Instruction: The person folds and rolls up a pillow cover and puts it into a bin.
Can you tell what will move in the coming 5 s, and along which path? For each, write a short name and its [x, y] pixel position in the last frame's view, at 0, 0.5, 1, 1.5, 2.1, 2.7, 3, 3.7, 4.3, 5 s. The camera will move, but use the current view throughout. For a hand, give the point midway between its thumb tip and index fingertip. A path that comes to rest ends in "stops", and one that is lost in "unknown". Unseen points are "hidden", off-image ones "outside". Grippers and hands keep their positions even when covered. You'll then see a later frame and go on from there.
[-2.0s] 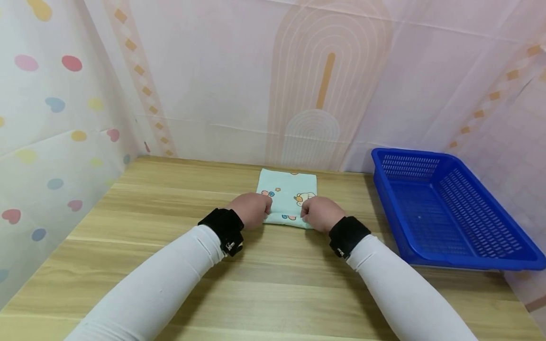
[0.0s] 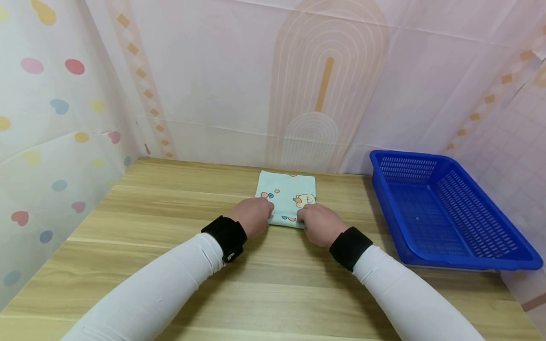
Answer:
right hand: [290, 225] [290, 223] [290, 222] [290, 217] [291, 217] [289, 219] [290, 220] [291, 219] [290, 215] [290, 212]

